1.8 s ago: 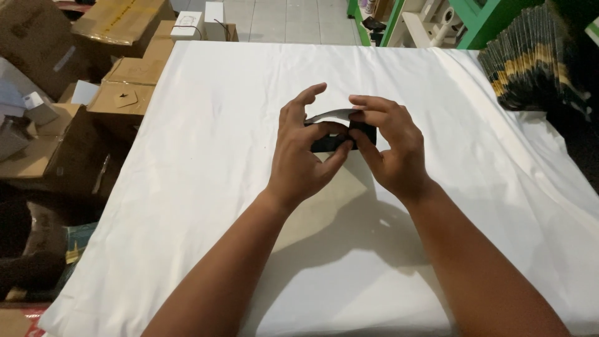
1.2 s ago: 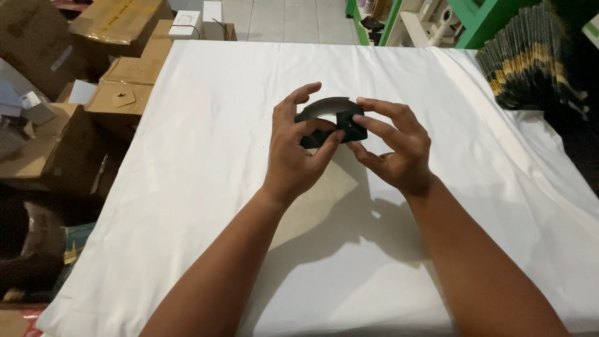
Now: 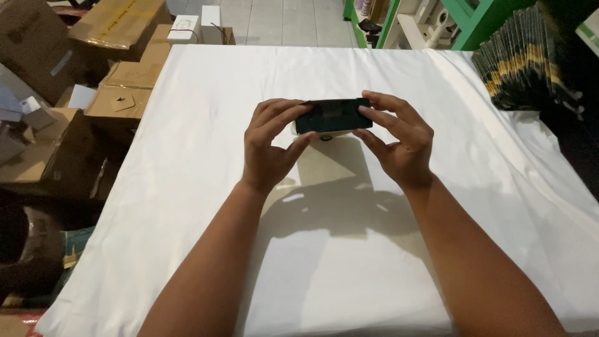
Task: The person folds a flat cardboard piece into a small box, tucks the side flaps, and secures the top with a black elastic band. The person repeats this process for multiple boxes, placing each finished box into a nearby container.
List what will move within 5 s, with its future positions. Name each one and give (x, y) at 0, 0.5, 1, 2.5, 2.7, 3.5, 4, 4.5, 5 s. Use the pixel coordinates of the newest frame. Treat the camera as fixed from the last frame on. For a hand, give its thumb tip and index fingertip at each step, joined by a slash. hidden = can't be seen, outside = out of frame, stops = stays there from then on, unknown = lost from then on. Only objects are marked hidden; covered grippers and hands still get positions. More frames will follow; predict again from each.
green and yellow cardboard gift box: (332, 118) (333, 112) (335, 130) (341, 124) (345, 126) (344, 130) (345, 133) (330, 120) (332, 113)
left hand: (317, 130)/(308, 105) (354, 159)/(311, 93) (357, 169)/(338, 120) (357, 166)/(344, 129) (356, 167)/(341, 131) (357, 169)/(344, 132) (355, 172)/(344, 136) (344, 151)/(314, 113) (313, 127)/(297, 93)
right hand: (355, 128)/(360, 107) (343, 130)/(353, 107) (347, 150)/(358, 80) (343, 137)/(356, 114) (349, 128)/(371, 112) (364, 120)/(363, 121) (359, 122)/(359, 124) (325, 151)/(359, 95) (351, 130)/(376, 89)

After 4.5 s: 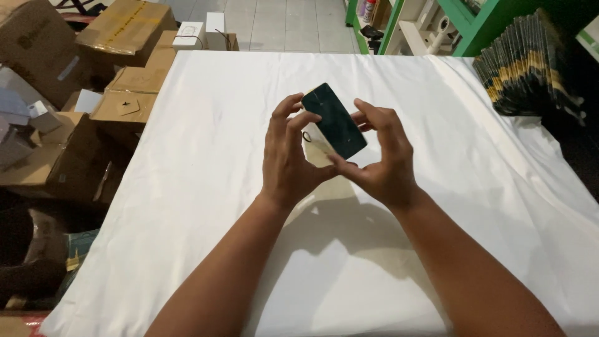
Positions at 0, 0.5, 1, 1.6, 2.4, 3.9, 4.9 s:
green and yellow cardboard gift box: (332, 124) (334, 118) (330, 119) (333, 120) (350, 92) (340, 131) (339, 145)
left hand: (346, 155)/(317, 118) (315, 132)/(299, 98) (312, 131)/(304, 99) (313, 132)/(313, 107) (330, 142)/(308, 122) (351, 166)/(313, 115) (328, 143)/(325, 128)
right hand: (327, 155)/(360, 101) (353, 134)/(377, 94) (351, 137)/(360, 113) (354, 137)/(355, 119) (385, 107)/(390, 95) (398, 109)/(368, 113) (361, 123)/(364, 123)

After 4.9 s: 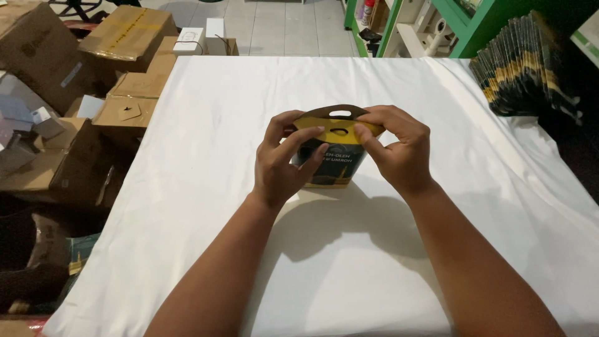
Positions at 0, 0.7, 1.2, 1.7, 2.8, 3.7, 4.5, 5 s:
green and yellow cardboard gift box: (335, 147) (335, 149) (332, 150) (329, 150) (324, 149) (331, 154) (327, 158) (328, 160)
left hand: (324, 145)/(322, 129) (326, 144)/(315, 134) (311, 134)/(307, 133) (304, 129)/(298, 118) (325, 147)/(317, 115) (325, 137)/(321, 119) (324, 144)/(326, 139) (322, 146)/(313, 147)
right hand: (357, 125)/(360, 124) (349, 129)/(351, 128) (371, 123)/(350, 127) (384, 126)/(354, 126) (355, 126)/(371, 95) (350, 131)/(351, 131) (340, 146)/(336, 135) (345, 147)/(345, 140)

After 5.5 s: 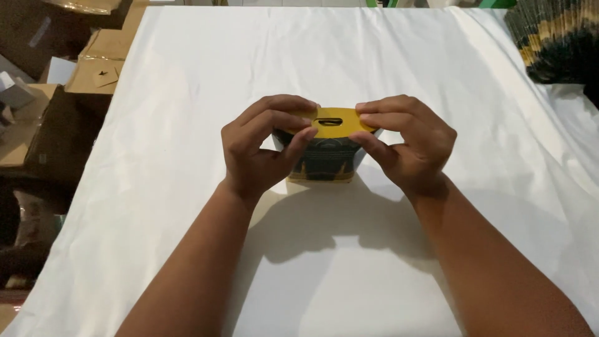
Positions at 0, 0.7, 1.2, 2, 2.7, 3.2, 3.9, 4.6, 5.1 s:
green and yellow cardboard gift box: (326, 146) (341, 148) (334, 147) (333, 128) (334, 93) (327, 95) (333, 118) (34, 38) (18, 226)
left hand: (319, 130)/(309, 127) (328, 146)/(325, 139) (339, 153)/(327, 138) (310, 108)/(309, 97) (319, 115)/(307, 72) (302, 103)/(323, 100) (336, 112)/(333, 127) (19, 73)/(14, 72) (4, 238)/(7, 249)
right hand: (353, 131)/(362, 120) (365, 123)/(355, 113) (358, 121)/(359, 124) (377, 133)/(370, 111) (346, 116)/(368, 82) (354, 107)/(375, 67) (360, 100)/(350, 111) (379, 86)/(354, 108) unknown

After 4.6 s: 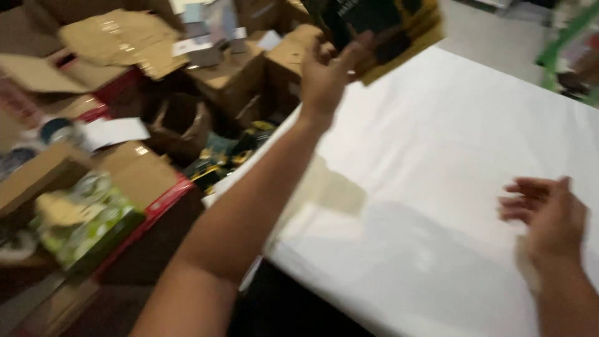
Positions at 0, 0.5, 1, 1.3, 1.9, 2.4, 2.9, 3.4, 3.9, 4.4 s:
green and yellow cardboard gift box: (379, 28) (216, 123) hidden hidden hidden hidden hidden hidden hidden hidden
green and yellow cardboard gift box: hidden hidden hidden hidden hidden hidden hidden outside (519, 140) (471, 157)
left hand: (362, 43)/(341, 39) (210, 126)/(198, 133) (225, 129)/(218, 132) (357, 105)/(357, 79) (461, 179)/(456, 167) (468, 190)/(463, 181) (471, 191)/(466, 181) (492, 186)/(479, 177) (446, 107)/(461, 130) (463, 133)/(468, 139)

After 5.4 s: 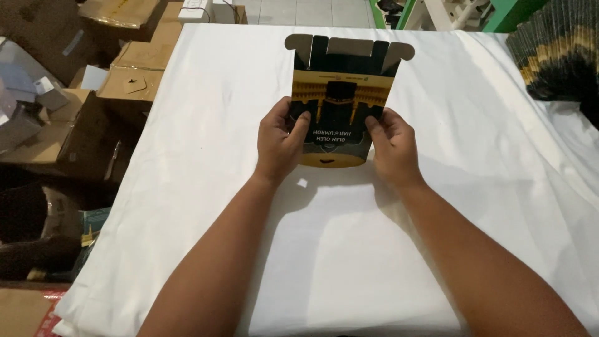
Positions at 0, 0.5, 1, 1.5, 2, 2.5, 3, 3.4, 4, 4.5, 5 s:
green and yellow cardboard gift box: (341, 101) (349, 103) (344, 108) (346, 110) (347, 111) (347, 113) (352, 115) (355, 125) (359, 126) (354, 122) (365, 116)
left hand: (306, 112)/(310, 111) (317, 119)/(317, 91) (339, 144)/(308, 78) (352, 158)/(323, 77) (354, 161)/(321, 80) (357, 147)/(317, 93) (356, 151)/(304, 84) (334, 121)/(345, 105) (334, 121)/(344, 108) (325, 107)/(335, 91) (353, 137)/(360, 121)
right hand: (368, 116)/(360, 122) (375, 120)/(368, 102) (350, 145)/(368, 94) (340, 159)/(361, 101) (343, 160)/(357, 104) (377, 132)/(404, 97) (373, 125)/(380, 89) (373, 135)/(373, 98) (388, 121)/(389, 113) (407, 122)/(428, 82) (381, 143)/(397, 113)

